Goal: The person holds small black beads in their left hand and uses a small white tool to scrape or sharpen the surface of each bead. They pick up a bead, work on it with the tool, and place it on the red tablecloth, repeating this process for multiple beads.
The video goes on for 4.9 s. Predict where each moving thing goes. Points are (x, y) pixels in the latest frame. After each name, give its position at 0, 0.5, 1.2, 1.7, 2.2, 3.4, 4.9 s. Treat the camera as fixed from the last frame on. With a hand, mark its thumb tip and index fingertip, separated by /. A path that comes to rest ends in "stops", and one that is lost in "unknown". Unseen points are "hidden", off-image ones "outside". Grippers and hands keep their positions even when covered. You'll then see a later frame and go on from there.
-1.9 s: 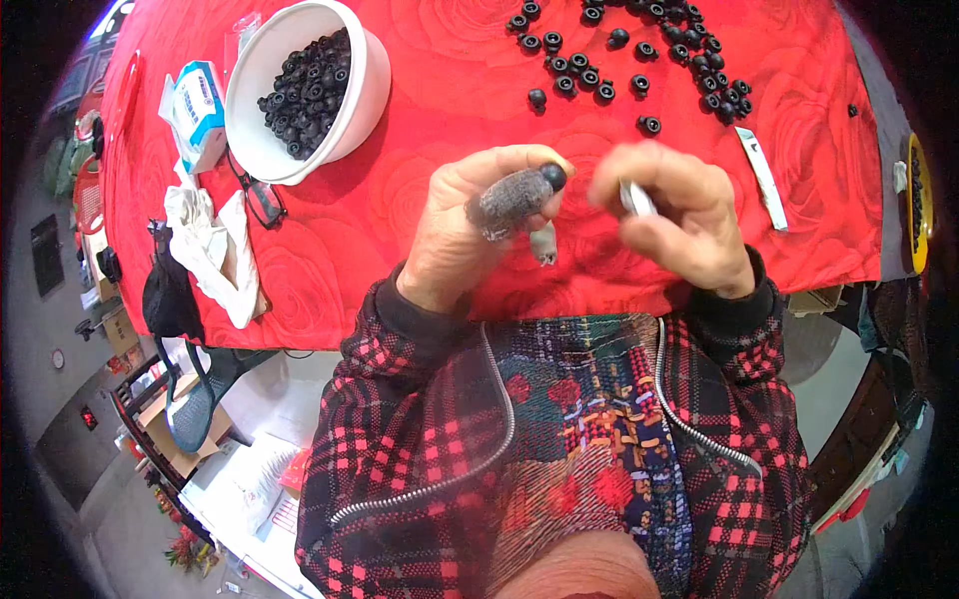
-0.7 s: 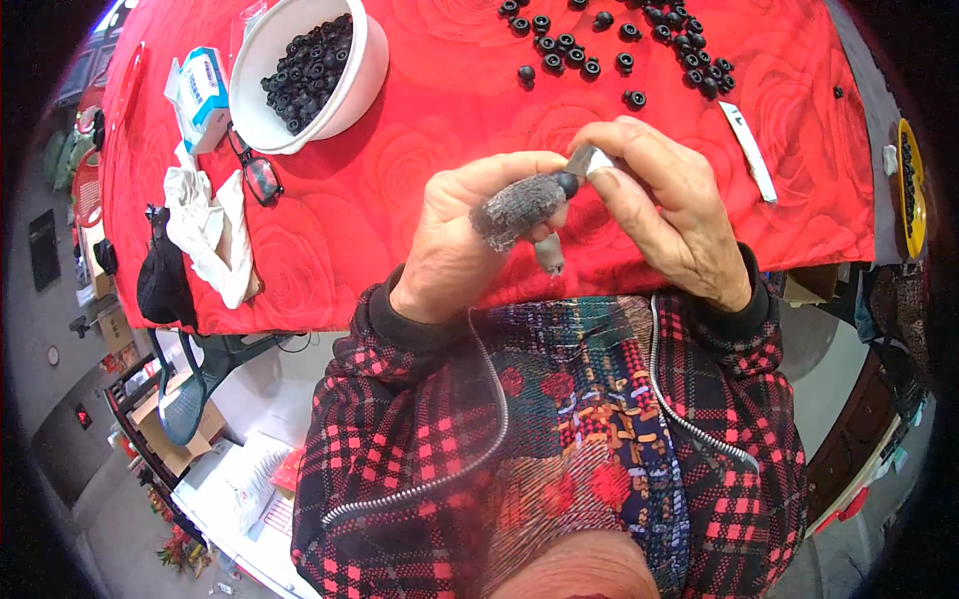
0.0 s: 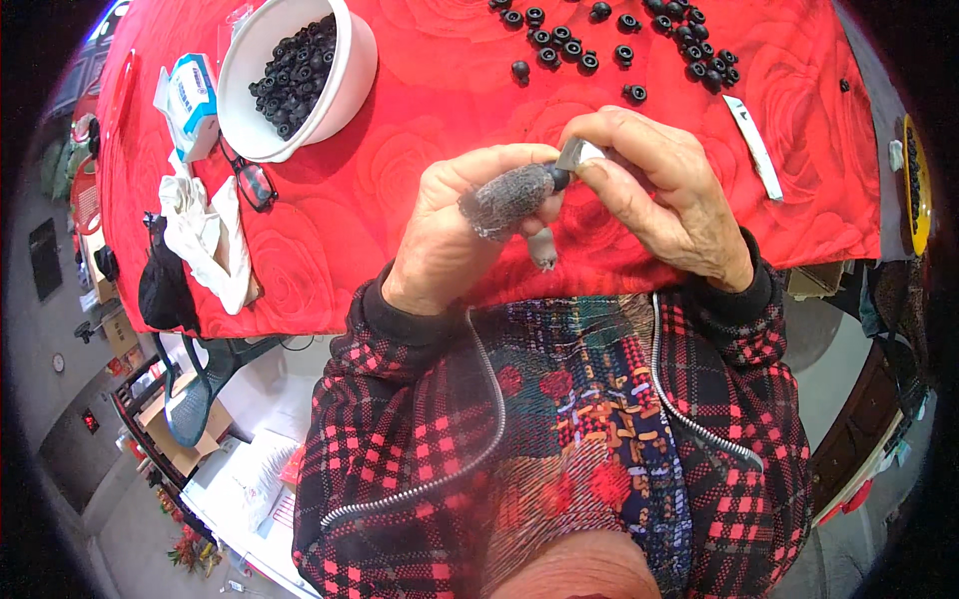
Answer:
small white-handled blade: (580, 154) (578, 152) (550, 227) (589, 157) (555, 206) (615, 243) (571, 148)
small black bead: (559, 177) (554, 172) (511, 123) (533, 139) hidden (559, 230) (549, 164)
left hand: (521, 180)/(561, 154) (519, 180)/(556, 152) (482, 130)/(522, 113) (513, 154)/(527, 122) (505, 161)/(536, 135) (531, 220)/(560, 223) (529, 182)/(545, 149)
right hand: (589, 167)/(578, 144) (587, 163)/(576, 141) (560, 240)/(552, 215) (570, 172)/(558, 117) (563, 209)/(545, 137) (569, 254)/(547, 214) (582, 161)/(566, 134)

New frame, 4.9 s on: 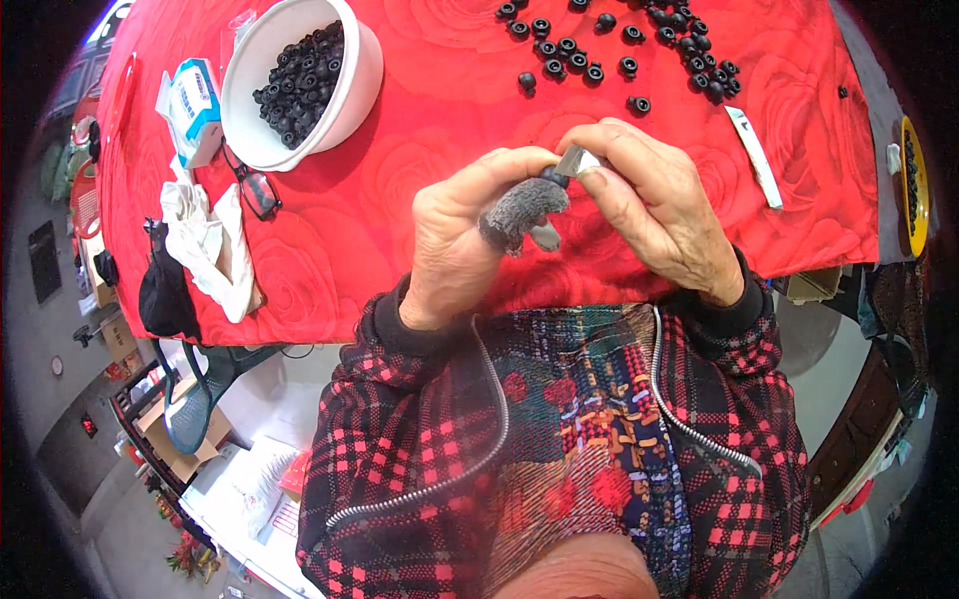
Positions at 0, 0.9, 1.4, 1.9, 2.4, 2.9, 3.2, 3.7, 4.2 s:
small white-handled blade: (578, 162) (617, 178) (603, 193) (617, 180) (579, 162) (578, 181) (601, 163) (610, 239) (615, 225)
small black bead: (556, 177) (536, 147) (567, 178) (549, 187) (554, 180) (521, 154) (544, 165) (556, 231) (545, 175)
left hand: (537, 194)/(553, 162) (511, 157)/(538, 136) (525, 177)/(564, 172) (534, 206)/(549, 166) (533, 199)/(552, 163) (505, 177)/(523, 148) (532, 186)/(531, 146) (532, 216)/(555, 225) (519, 195)/(544, 158)
right hand: (589, 174)/(574, 148) (609, 199)/(590, 172) (579, 197)/(561, 154) (615, 199)/(600, 155) (589, 176)/(574, 148) (592, 187)/(576, 166) (547, 186)/(555, 154) (564, 252)/(549, 218) (597, 226)/(579, 182)

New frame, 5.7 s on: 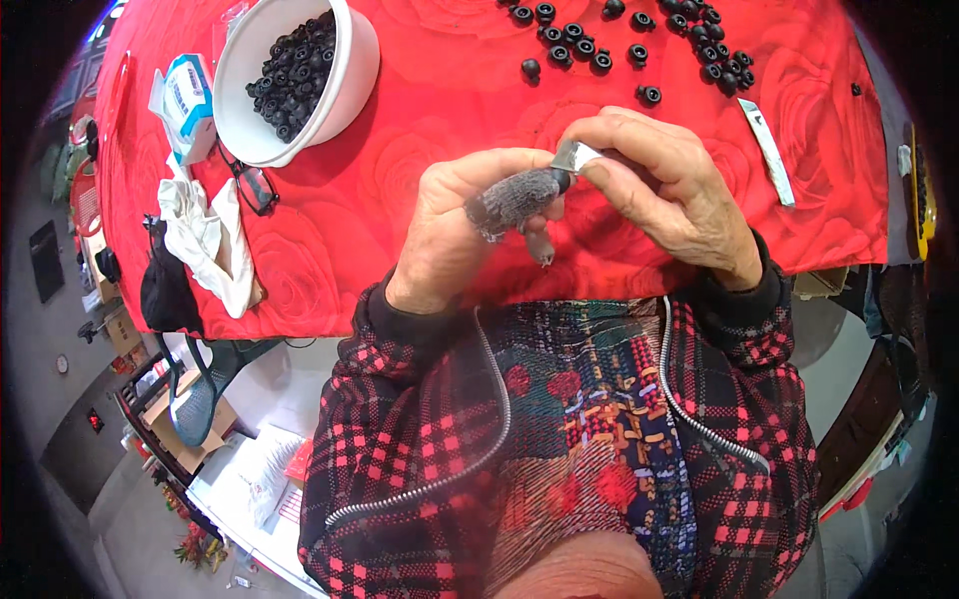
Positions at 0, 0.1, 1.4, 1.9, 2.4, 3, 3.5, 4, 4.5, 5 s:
small white-handled blade: (575, 156) (576, 156) (573, 154) (570, 141) (569, 147) (571, 151) (614, 139) (639, 106) (637, 129) (610, 230)
small black bead: (560, 180) (560, 180) (557, 174) (550, 163) (553, 166) (552, 162) hidden hidden hidden hidden
small black bead: (530, 67) (530, 67) (530, 67) (530, 67) (530, 67) (530, 67) (530, 67) (543, 85) (556, 105) (575, 222)
left hand: (527, 181)/(559, 164) (520, 183)/(559, 160) (516, 169)/(557, 156) (517, 165)/(547, 145) (516, 167)/(548, 148) (517, 159)/(548, 145) (280, 118)/(258, 97) (523, 74)/(502, 63) (532, 114)/(554, 94) (549, 234)/(578, 209)
right hand: (594, 168)/(575, 148) (593, 169)/(574, 149) (587, 165)/(571, 148) (585, 151)/(572, 136) (584, 157)/(572, 142) (585, 158)/(573, 143) (620, 157)/(596, 140) (641, 114)/(616, 108) (610, 154)/(601, 112) (590, 238)/(572, 200)

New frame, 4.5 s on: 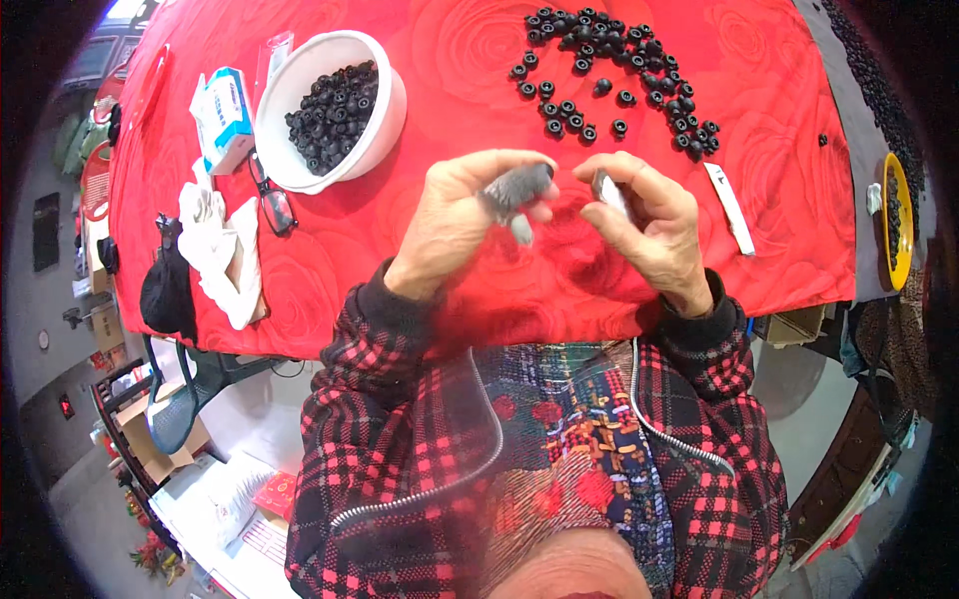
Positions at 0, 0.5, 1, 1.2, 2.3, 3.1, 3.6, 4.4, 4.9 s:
small white-handled blade: (608, 192) (582, 272) (590, 290) (583, 243) (563, 235) (561, 228) (577, 292) (571, 273) (594, 249)
small black bead: (545, 171) (554, 265) (540, 257) (540, 254) (545, 250) (544, 244) (507, 208) hidden hidden
left hand: (525, 177)/(545, 161) (532, 274)/(557, 256) (518, 274)/(544, 240) (519, 267)/(544, 235) (520, 259)/(542, 231) (516, 244)/(541, 226) (483, 202)/(518, 199) (522, 240)/(552, 221) (289, 162)/(278, 130)
right hand: (586, 212)/(580, 177) (566, 280)/(551, 247) (577, 302)/(565, 265) (582, 260)/(572, 221) (570, 253)/(565, 220) (567, 247)/(562, 220) (574, 304)/(561, 286) (565, 268)/(555, 222) (594, 254)/(594, 217)

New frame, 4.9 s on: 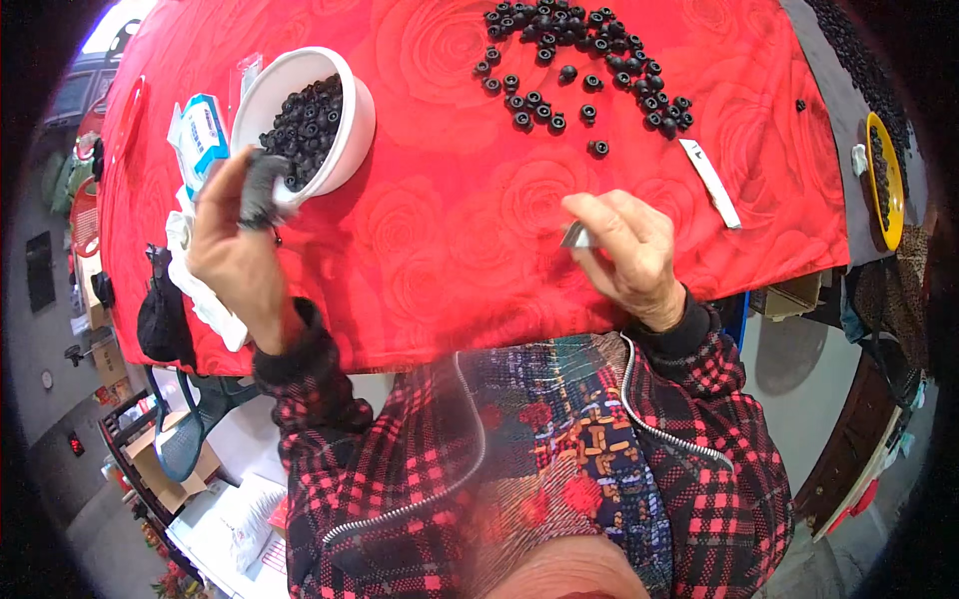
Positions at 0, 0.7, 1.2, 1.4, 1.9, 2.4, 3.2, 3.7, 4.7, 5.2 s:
small white-handled blade: (578, 237) (649, 204) (629, 187) (603, 193) (572, 188) (568, 187) (596, 260) (564, 249) (597, 210) (598, 207)
small black bead: (598, 148) (579, 165) (563, 179) (544, 203) (544, 202) (544, 200) (497, 188) (534, 226) hidden hidden
left hand: (268, 175)/(254, 144) (601, 161)/(607, 141) (555, 193)/(566, 165) (537, 217)/(543, 181) (535, 224)/(546, 183) (526, 215)/(547, 182) (484, 197)/(499, 175) (511, 228)/(537, 206) (485, 127)/(480, 107) (523, 124)/(522, 94)
right hand: (579, 242)/(575, 203) (628, 199)/(637, 170) (624, 200)/(617, 171) (601, 208)/(594, 174) (574, 207)/(571, 174) (571, 205)/(568, 177) (589, 278)/(569, 254) (558, 247)/(534, 202) (586, 211)/(587, 182) (588, 213)/(588, 180)

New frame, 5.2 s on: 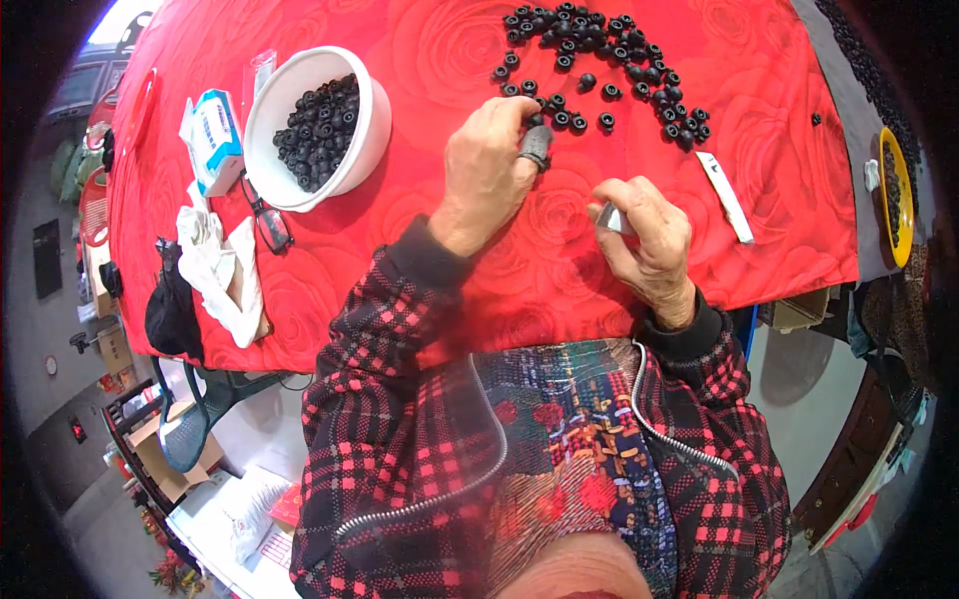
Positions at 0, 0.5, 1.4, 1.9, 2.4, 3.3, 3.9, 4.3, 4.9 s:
small white-handled blade: (611, 219) (599, 241) (593, 294) (576, 224) (568, 226) (607, 239) (581, 287) (571, 227) (561, 222)
small black bead: (535, 118) (555, 226) (561, 251) (553, 243) (550, 242) (526, 218) (542, 248) (539, 250) (539, 239)
left hand: (538, 131)/(538, 101) (525, 218)/(554, 203) (533, 258)/(562, 240) (528, 252)/(551, 225) (524, 251)/(548, 226) (503, 221)/(538, 214) (526, 254)/(551, 237) (518, 257)/(543, 230) (518, 244)/(543, 225)
right hand: (601, 223)/(603, 191) (578, 242)/(569, 208) (577, 278)/(574, 240) (585, 235)/(569, 207) (576, 237)/(562, 212) (584, 259)/(571, 214) (563, 277)/(555, 242) (576, 241)/(561, 209) (567, 234)/(555, 211)

